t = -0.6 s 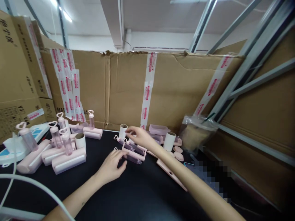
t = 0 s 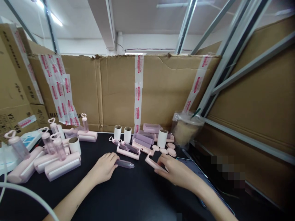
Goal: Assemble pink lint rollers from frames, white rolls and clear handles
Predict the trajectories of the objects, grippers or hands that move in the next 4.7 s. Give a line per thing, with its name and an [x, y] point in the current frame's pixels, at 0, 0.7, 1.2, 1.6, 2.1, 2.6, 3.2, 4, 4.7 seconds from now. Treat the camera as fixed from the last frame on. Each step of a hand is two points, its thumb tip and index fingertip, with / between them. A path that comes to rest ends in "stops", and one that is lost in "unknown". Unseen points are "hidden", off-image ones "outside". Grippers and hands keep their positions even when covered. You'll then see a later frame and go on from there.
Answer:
clear handle with heart loop: [121, 163] [126, 162] [126, 164] [127, 170] [125, 167] [123, 168] [122, 168] [117, 174] [117, 174]
pink roller frame: [156, 165] [143, 163] [146, 162] [149, 165] [143, 161] [139, 166] [140, 169] [132, 181] [132, 181]
left hand: [116, 163]/[119, 160] [123, 168]/[126, 158] [124, 171]/[126, 160] [127, 175]/[129, 175] [128, 171]/[127, 172] [126, 173]/[125, 175] [126, 174]/[125, 170] [109, 157]/[108, 152] [83, 142]/[87, 137]
right hand: [156, 166]/[158, 167] [140, 166]/[139, 157] [139, 170]/[140, 162] [142, 178]/[141, 167] [138, 172]/[138, 162] [138, 171]/[136, 170] [136, 168]/[133, 168] [171, 158]/[167, 156] [173, 170]/[164, 164]

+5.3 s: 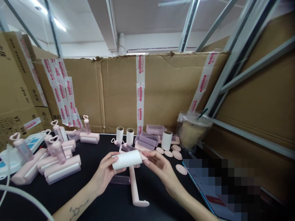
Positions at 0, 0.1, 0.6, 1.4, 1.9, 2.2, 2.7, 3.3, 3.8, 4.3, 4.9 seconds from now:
white adhesive roll: [126, 160] [127, 160] [129, 161] [131, 182] [118, 165] [121, 166] [122, 159] [128, 157] [131, 161] [130, 160] [142, 155]
pink round end cap: [142, 158] [142, 157] [143, 158] [136, 157] [113, 148] [112, 150] [110, 153] hidden hidden hidden [128, 151]
pink round end cap: [181, 169] [181, 169] [181, 169] [181, 169] [169, 165] [163, 163] [162, 168] [144, 156] [147, 160] [144, 158] [157, 159]
left hand: [118, 156]/[119, 154] [118, 158]/[120, 155] [120, 160]/[120, 158] [130, 173]/[131, 159] [113, 151]/[113, 153] [113, 154]/[114, 153] [112, 153]/[112, 149] [119, 160]/[116, 155] [120, 162]/[119, 158] [120, 161]/[118, 159] [121, 189]/[124, 166]
right hand: [147, 159]/[145, 155] [145, 162]/[144, 157] [142, 166]/[142, 159] [138, 170]/[138, 162] [177, 167]/[171, 169] [165, 164]/[159, 162] [160, 166]/[158, 164] [148, 160]/[148, 156] [149, 163]/[146, 156] [143, 170]/[141, 155] [155, 154]/[149, 152]

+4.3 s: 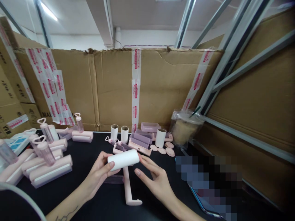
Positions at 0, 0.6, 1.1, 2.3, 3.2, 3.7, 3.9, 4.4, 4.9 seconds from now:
clear handle with heart loop: [112, 179] [111, 180] [115, 172] [106, 196] [110, 207] [110, 207] [111, 209] [113, 205] [122, 212]
pink roller frame: [128, 185] [128, 185] [127, 165] [122, 174] [121, 186] [120, 186] [120, 186] [119, 179] [120, 193]
white adhesive roll: [123, 160] [136, 154] [143, 151] [126, 161] [122, 173] [121, 172] [122, 172] [119, 167] [118, 179]
pink round end cap: hidden [122, 150] [128, 146] hidden hidden hidden hidden hidden hidden
pink round end cap: [138, 157] [151, 158] hidden hidden hidden hidden hidden hidden hidden
left hand: [113, 161]/[111, 159] [114, 189]/[117, 166] [119, 177]/[114, 170] [110, 154]/[113, 153] [117, 163]/[117, 165] [117, 163]/[115, 165] [117, 164]/[114, 165] [115, 161]/[112, 161] [116, 178]/[119, 173]
right hand: [137, 169]/[135, 154] [149, 153]/[143, 150] [155, 148]/[151, 149] [138, 164]/[136, 159] [133, 175]/[132, 186] [132, 173]/[136, 186] [132, 174]/[134, 184] [133, 163]/[131, 174] [131, 171]/[131, 177]

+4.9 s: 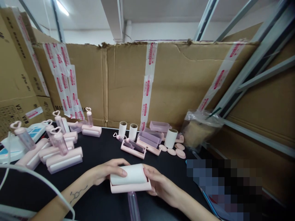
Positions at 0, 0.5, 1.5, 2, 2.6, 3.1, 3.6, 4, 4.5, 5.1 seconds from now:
clear handle with heart loop: [134, 207] [139, 206] [131, 209] [137, 200] [114, 170] [113, 167] [111, 168] [118, 178] [121, 183] [119, 145]
pink roller frame: [131, 188] [128, 190] [124, 193] [134, 179] [125, 149] [129, 154] [128, 163] [135, 182] [137, 188] [122, 166]
white adhesive roll: [129, 175] [129, 176] [126, 179] [133, 167] [127, 143] [136, 148] [136, 158] [145, 181] [149, 188] [125, 179]
pink round end cap: hidden hidden [142, 175] [149, 165] hidden hidden hidden hidden hidden hidden
translucent purple roller cover: [150, 139] [150, 139] [150, 139] [150, 139] [149, 139] [163, 133] [151, 177] [154, 182] [155, 189] [127, 185]
left hand: [126, 174]/[128, 169] [147, 188]/[145, 180] [144, 199]/[135, 187] [134, 160]/[135, 155] [126, 152]/[123, 154] [127, 161]/[125, 154] [123, 167]/[125, 163] [128, 186]/[130, 185] [126, 193]/[128, 191] [92, 144]/[95, 137]
right hand: [142, 169]/[141, 174] [142, 164]/[144, 174] [137, 180]/[132, 167] [144, 166]/[141, 159] [151, 140]/[152, 139] [172, 131]/[172, 133] [154, 161]/[156, 145] [143, 155]/[142, 155] [141, 169]/[136, 160] [136, 177]/[135, 160]

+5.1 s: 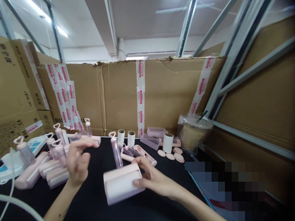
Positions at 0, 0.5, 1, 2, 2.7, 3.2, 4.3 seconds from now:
clear handle with heart loop: [117, 152] [92, 134] [89, 135] [84, 136] stops
pink roller frame: [120, 173] [94, 146] [91, 146] [85, 146] stops
white adhesive roll: [124, 185] [92, 151] [89, 151] [84, 151] stops
translucent purple roller cover: [125, 192] [90, 153] [88, 153] [84, 154] stops
pink roller frame: [130, 158] [130, 158] [130, 158] [129, 170] [137, 164] [137, 165] [138, 168]
clear handle with heart loop: [128, 152] [128, 152] [128, 152] [122, 156] [125, 164] [125, 164] [126, 168]
left hand: [91, 153]/[93, 146] [107, 160]/[107, 162] [109, 157]/[109, 160] [119, 157]/[122, 153] [127, 168]/[130, 155] [126, 167]/[127, 159] [127, 172]/[128, 164]
right hand: [134, 183]/[133, 166] [99, 149]/[101, 143] unknown

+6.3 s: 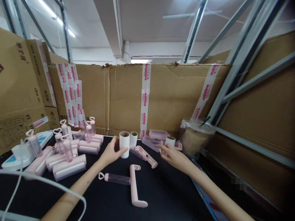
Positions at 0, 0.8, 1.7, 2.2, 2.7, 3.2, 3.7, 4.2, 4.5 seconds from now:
pink roller frame: [134, 187] [134, 187] [134, 187] [134, 187] [134, 187] [134, 187] [134, 187] [134, 187] [138, 165]
clear handle with heart loop: [116, 179] [116, 179] [116, 179] [116, 179] [116, 179] [116, 179] [116, 179] [121, 177] [126, 170]
white adhesive roll: [124, 145] [133, 171] [131, 165] [129, 163] [127, 154] [131, 157] [131, 158] [148, 157] [156, 154]
pink round end cap: hidden [141, 160] [120, 151] [118, 150] hidden hidden hidden [134, 152] [142, 146]
pink round end cap: [169, 157] [169, 157] [171, 159] [168, 163] [154, 152] [145, 158] [145, 159] hidden hidden
left hand: [126, 148]/[124, 141] [135, 179]/[132, 167] [127, 160]/[125, 148] [125, 157]/[124, 147] [121, 152]/[119, 148] [125, 155]/[120, 153] [126, 157]/[119, 155] [126, 183]/[127, 168] [131, 173]/[126, 169]

